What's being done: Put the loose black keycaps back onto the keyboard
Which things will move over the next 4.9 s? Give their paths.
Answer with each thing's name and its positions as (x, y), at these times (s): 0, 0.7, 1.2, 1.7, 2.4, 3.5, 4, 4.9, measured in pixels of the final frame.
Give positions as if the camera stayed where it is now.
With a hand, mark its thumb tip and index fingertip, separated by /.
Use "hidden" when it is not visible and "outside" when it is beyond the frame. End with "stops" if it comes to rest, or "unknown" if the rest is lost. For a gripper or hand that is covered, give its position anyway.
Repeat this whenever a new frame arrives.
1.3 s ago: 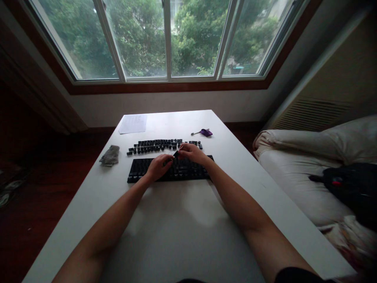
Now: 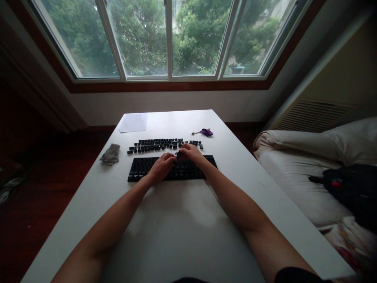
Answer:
black keycap: hidden (174, 156) (162, 147) (168, 145) (170, 146) (174, 146) (171, 146) (171, 146)
left hand: (174, 165)/(178, 162) (171, 161)/(175, 159) (163, 148)/(164, 145) (169, 147)/(170, 146) (171, 147)/(172, 145) (176, 146)/(177, 145) (173, 144)/(174, 144) (167, 180)/(169, 167)

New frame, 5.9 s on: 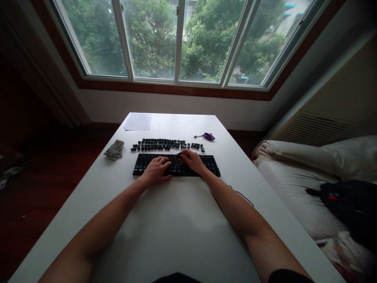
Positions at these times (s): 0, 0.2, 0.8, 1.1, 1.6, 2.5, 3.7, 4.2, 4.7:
black keycap: hidden hidden hidden hidden hidden hidden (172, 163) (169, 159) (172, 147)
left hand: (171, 176)/(173, 164) (170, 176)/(171, 164) (169, 174)/(170, 163) (168, 173)/(169, 162) (166, 173)/(168, 162) (167, 167)/(166, 163) (169, 168)/(174, 166) (168, 163)/(170, 159) (172, 150)/(173, 148)

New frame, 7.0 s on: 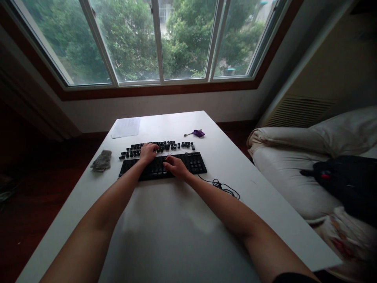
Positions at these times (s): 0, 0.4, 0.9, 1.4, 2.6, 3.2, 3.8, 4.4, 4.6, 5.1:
black keycap puller with metal prongs: (164, 161) (164, 161) (165, 161) (175, 148) (173, 147) (170, 148) (168, 156) (167, 160) stops
left hand: (155, 152)/(159, 149) (154, 153)/(158, 149) (154, 150)/(158, 148) (158, 170)/(162, 167) (162, 178)/(163, 170) (162, 177)/(168, 172) stops
right hand: (164, 164)/(166, 165) (164, 164)/(166, 165) (164, 163)/(166, 164) (173, 150)/(173, 149) (177, 148)/(174, 148) (172, 147)/(172, 148) (169, 151)/(170, 155) (167, 154)/(168, 159) stops

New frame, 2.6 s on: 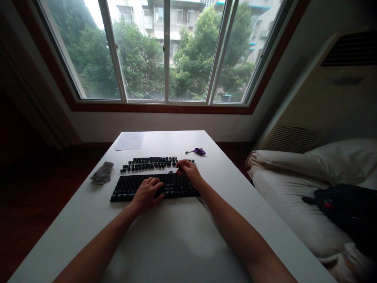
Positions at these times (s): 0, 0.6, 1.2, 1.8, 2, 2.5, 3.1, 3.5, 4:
black keycap puller with metal prongs: (176, 164) (174, 165) (171, 172) (169, 176) (170, 176) (170, 176) (173, 174) (169, 177) (169, 180)
right hand: (180, 164)/(177, 165) (176, 163)/(176, 164) (172, 167)/(172, 172) (170, 170)/(170, 175) (170, 171)/(170, 175) (172, 171)/(170, 174) (175, 168)/(174, 172) (170, 173)/(170, 178) (171, 179)/(170, 184)

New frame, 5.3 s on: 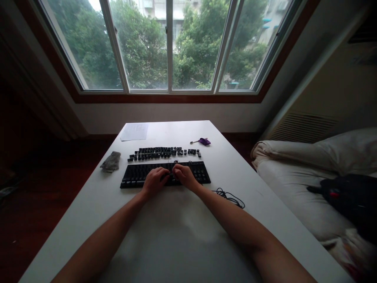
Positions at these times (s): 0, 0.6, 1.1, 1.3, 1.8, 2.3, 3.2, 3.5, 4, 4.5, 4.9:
black keycap puller with metal prongs: (173, 171) (179, 164) (182, 161) (183, 160) (184, 161) (183, 162) (194, 144) (192, 145) (189, 151) (185, 159) (186, 160)
black keycap: (169, 175) (166, 171) (172, 156) stops
left hand: (168, 176)/(170, 174) (166, 175)/(168, 172) (171, 159)/(172, 157) (173, 157)/(175, 155) (174, 157)/(175, 155) (169, 155)/(170, 154) (178, 184)/(178, 173) stops
right hand: (176, 170)/(174, 175) (181, 162)/(180, 167) (183, 162)/(182, 160) (182, 162)/(182, 160) (182, 162)/(181, 161) (182, 162)/(180, 161) (193, 149)/(195, 147) (192, 151)/(194, 141) (190, 151)/(187, 152) (186, 161)/(185, 159) (188, 163)/(187, 163)

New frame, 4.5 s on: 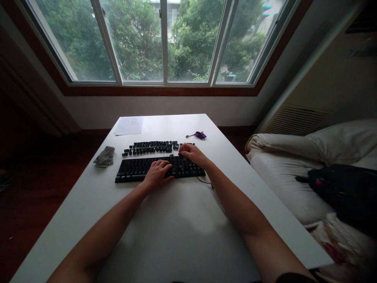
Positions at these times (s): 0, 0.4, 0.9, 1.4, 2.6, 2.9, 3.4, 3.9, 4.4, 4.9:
black keycap puller with metal prongs: (180, 152) (181, 154) (183, 154) (191, 153) (194, 157) (197, 158) (184, 158) (179, 159) stops
black keycap: hidden hidden hidden hidden hidden (195, 163) (181, 163) (174, 163) stops
left hand: (173, 177)/(174, 167) (173, 177)/(174, 167) (173, 177)/(174, 167) (173, 177)/(173, 162) (172, 177)/(173, 165) (172, 177)/(173, 165) (172, 171)/(173, 161) (170, 168)/(173, 161) stops
right hand: (181, 154)/(180, 153) (183, 156)/(182, 157) (184, 154)/(184, 154) (191, 152)/(192, 152) (195, 159)/(194, 160) (198, 155)/(196, 158) (185, 157)/(182, 159) (180, 157)/(177, 158) (179, 155)/(177, 158) (177, 156)/(176, 158)

